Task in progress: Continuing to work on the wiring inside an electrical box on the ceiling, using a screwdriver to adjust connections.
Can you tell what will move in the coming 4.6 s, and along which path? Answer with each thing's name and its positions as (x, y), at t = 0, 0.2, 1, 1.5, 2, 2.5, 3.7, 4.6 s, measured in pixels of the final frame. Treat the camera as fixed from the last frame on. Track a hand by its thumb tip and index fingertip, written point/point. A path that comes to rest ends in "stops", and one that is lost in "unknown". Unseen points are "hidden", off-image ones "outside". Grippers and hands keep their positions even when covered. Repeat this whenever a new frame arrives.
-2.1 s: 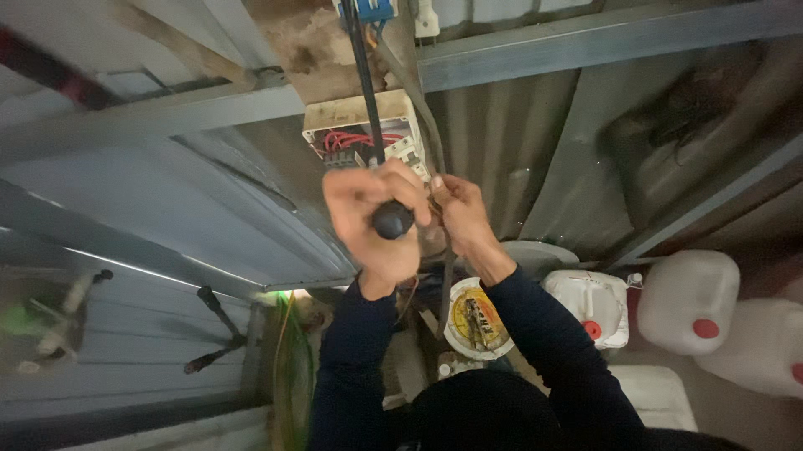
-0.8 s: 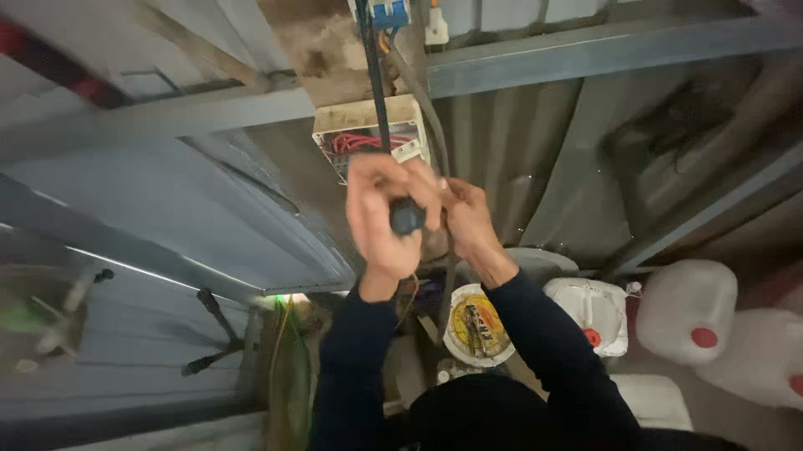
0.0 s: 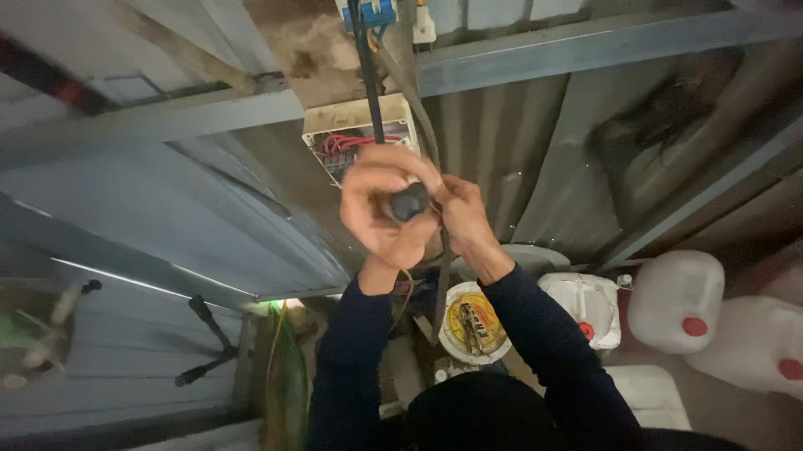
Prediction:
black-handled screwdriver: (409, 202) (412, 197) (425, 202) (425, 191) (437, 185) (428, 161) (423, 178) (412, 165)
left hand: (436, 215)/(399, 189) (392, 208)/(432, 173) (391, 189)/(450, 162) (397, 186)/(458, 170) (425, 201)/(447, 169) (443, 171)/(415, 158) (396, 153)/(455, 183) (384, 143)/(429, 156)

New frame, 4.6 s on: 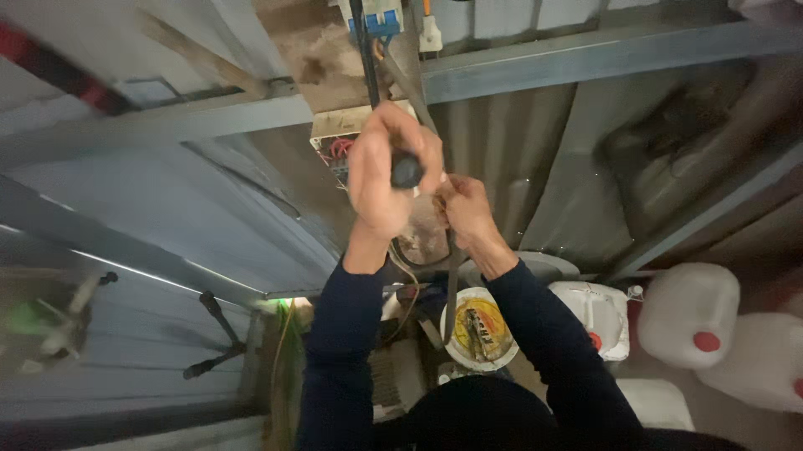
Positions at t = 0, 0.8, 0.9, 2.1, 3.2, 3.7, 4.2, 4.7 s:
black-handled screwdriver: (405, 170) (419, 184) (404, 177) (402, 157) (400, 230) (406, 224) (413, 223) (413, 224)
grey sheathed cable: (453, 276) (444, 278) (438, 274) (436, 265) (447, 261) (452, 274) (463, 276) (454, 271)
left hand: (378, 149)/(422, 162) (439, 185)/(446, 172) (424, 176)/(441, 174) (431, 153)/(433, 179) (409, 178)/(411, 202) (411, 160)/(407, 179) (407, 169)/(411, 177) (406, 174)/(413, 193)
right hand: (442, 189)/(430, 200) (427, 192)/(423, 196) (431, 188)/(423, 198) (428, 183)/(421, 193) (443, 212)/(447, 207) (443, 210)/(435, 206) (442, 202)/(442, 204) (443, 201)/(449, 188)

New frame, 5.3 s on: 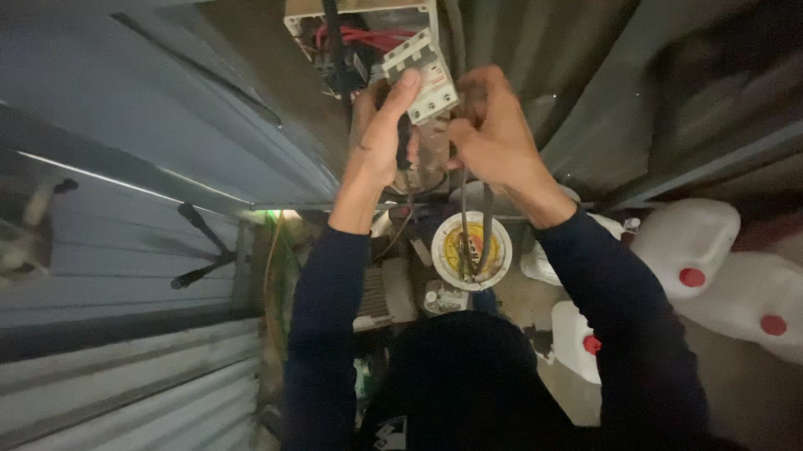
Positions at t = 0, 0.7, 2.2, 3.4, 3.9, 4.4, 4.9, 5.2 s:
black-handled screwdriver: (403, 153) (411, 155) (406, 167) (340, 165) (364, 124) (376, 120) (379, 141) (398, 131)
grey sheathed cable: (484, 207) (457, 203) (447, 182) (438, 211) (436, 212) (433, 219) (438, 212) (437, 210)
left hand: (415, 81)/(418, 99) (414, 79)/(406, 134) (422, 88)/(422, 122) (277, 175)/(317, 154) (281, 136)/(359, 94) (350, 111)/(342, 96) (349, 123)/(367, 98) (355, 154)/(409, 88)
right hand: (457, 125)/(458, 95) (450, 124)/(464, 92) (470, 89)/(445, 123) (449, 101)/(441, 126) (451, 104)/(442, 127) (451, 102)/(442, 128) (452, 106)/(442, 132) (452, 107)/(448, 137)

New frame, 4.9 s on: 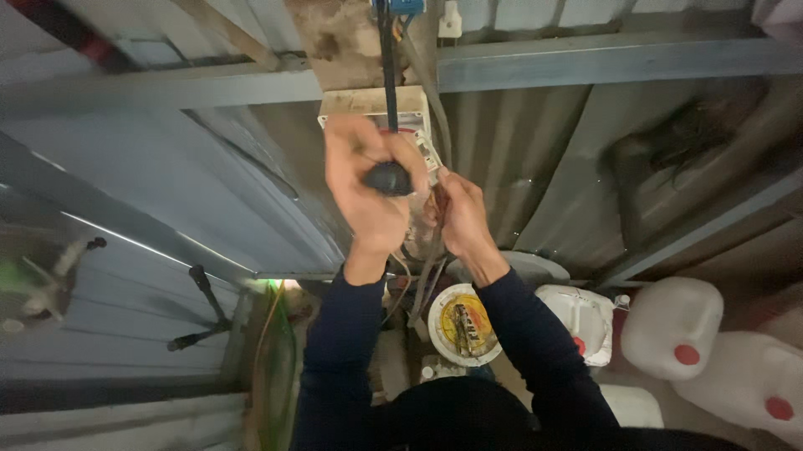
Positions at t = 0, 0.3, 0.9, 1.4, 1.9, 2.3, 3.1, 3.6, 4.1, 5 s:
black-handled screwdriver: (390, 179) (401, 174) (398, 168) (393, 168) (392, 179) (399, 174) (389, 165) (386, 167) (370, 175) (389, 216)
grey sheathed cable: (432, 261) (431, 258) (431, 259) (433, 259) (431, 260) (429, 260) (429, 258) (429, 256) (427, 263) (445, 251)
left hand: (373, 168)/(384, 155) (376, 183)/(409, 151) (379, 177)/(392, 148) (387, 179)/(390, 151) (358, 147)/(411, 143) (394, 182)/(405, 158) (353, 167)/(402, 151) (352, 170)/(382, 147) (333, 152)/(390, 177) (402, 198)/(411, 236)
right hand: (443, 178)/(435, 196) (443, 178)/(440, 200) (441, 176)/(436, 195) (441, 175)/(437, 195) (438, 178)/(434, 199) (440, 175)/(434, 197) (438, 180)/(432, 200) (438, 177)/(430, 197) (436, 178)/(432, 202) (435, 193)/(435, 182)

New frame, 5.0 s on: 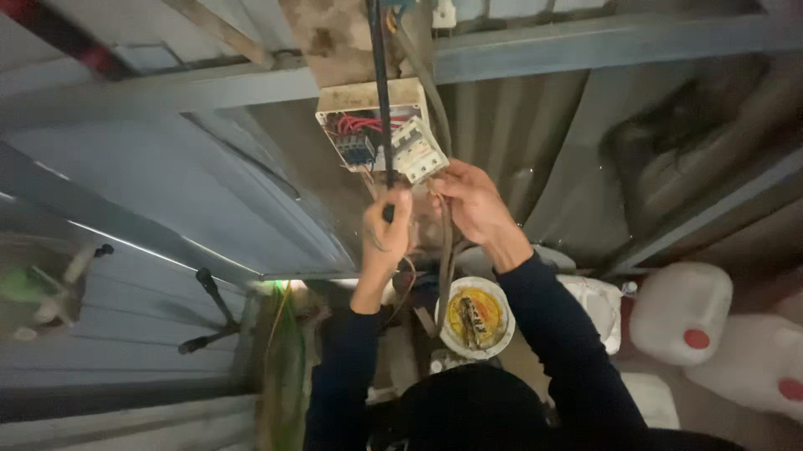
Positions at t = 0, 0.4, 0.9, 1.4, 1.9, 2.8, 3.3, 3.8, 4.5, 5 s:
black-handled screwdriver: (389, 212) (399, 226) (407, 196) (404, 198) (409, 199) (412, 204) (413, 202) (409, 218) (396, 207) (402, 208)
grey sheathed cable: (447, 244) (460, 252) (458, 243) (452, 236) (451, 243) (444, 241) (444, 241) (440, 249) (430, 247) (433, 250)
left hand: (401, 193)/(412, 231) (403, 147)/(409, 153) (403, 139)/(414, 145) (401, 142)/(426, 159) (402, 146)/(420, 159) (405, 148)/(415, 160) (406, 150)/(414, 154) (407, 157)/(399, 149) (394, 145)/(406, 164) (399, 152)/(397, 155)
right hand: (434, 187)/(434, 176) (431, 192)/(431, 160) (433, 178)/(433, 136) (440, 178)/(437, 140) (435, 183)/(442, 138) (428, 187)/(441, 141) (431, 183)/(457, 139) (424, 186)/(444, 144) (427, 189)/(437, 174) (415, 194)/(426, 210)

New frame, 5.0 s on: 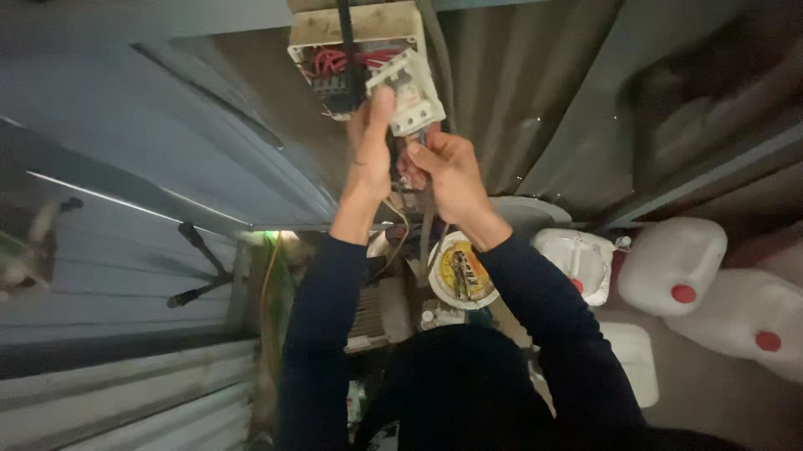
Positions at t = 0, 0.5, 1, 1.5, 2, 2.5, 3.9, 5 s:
black-handled screwdriver: (394, 165) (397, 157) (396, 163) (331, 163) (287, 205) (302, 184) (302, 180) (301, 197)
left hand: (389, 98)/(388, 101) (398, 92)/(390, 88) (389, 103)/(398, 123) (341, 143)/(363, 161) (196, 248)/(286, 219) (290, 214)/(262, 177) (258, 215)/(293, 178) (235, 209)/(314, 196)

